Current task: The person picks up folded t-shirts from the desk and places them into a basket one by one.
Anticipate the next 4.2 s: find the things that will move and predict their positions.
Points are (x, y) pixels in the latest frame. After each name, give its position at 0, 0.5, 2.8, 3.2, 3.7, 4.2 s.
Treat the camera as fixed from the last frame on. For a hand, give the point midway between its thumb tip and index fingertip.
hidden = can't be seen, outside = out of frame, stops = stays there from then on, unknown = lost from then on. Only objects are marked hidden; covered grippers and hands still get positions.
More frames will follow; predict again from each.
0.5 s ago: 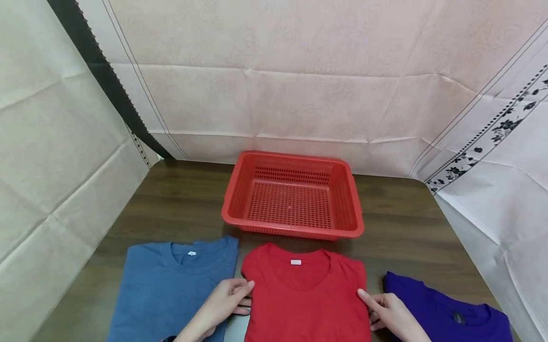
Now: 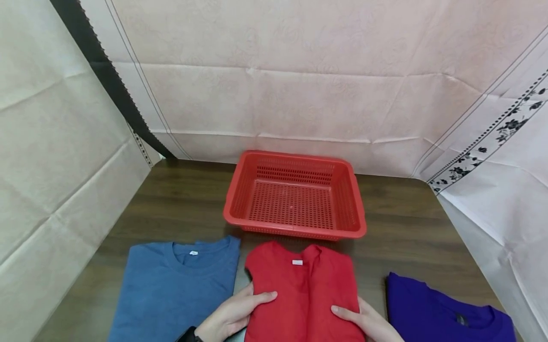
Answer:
red folded t-shirt: (302, 302) (302, 302) (292, 201) stops
left hand: (274, 288) (258, 290) (274, 211) (270, 210) (210, 237) (116, 291)
right hand: (335, 299) (345, 305) (313, 221) (311, 216) (250, 274) (233, 281)

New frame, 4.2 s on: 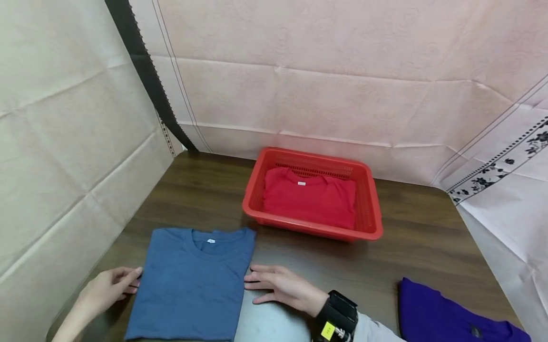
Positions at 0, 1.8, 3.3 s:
blue folded t-shirt: (193, 282) (199, 247) (318, 199)
right hand: (249, 271) (244, 228) (340, 196)

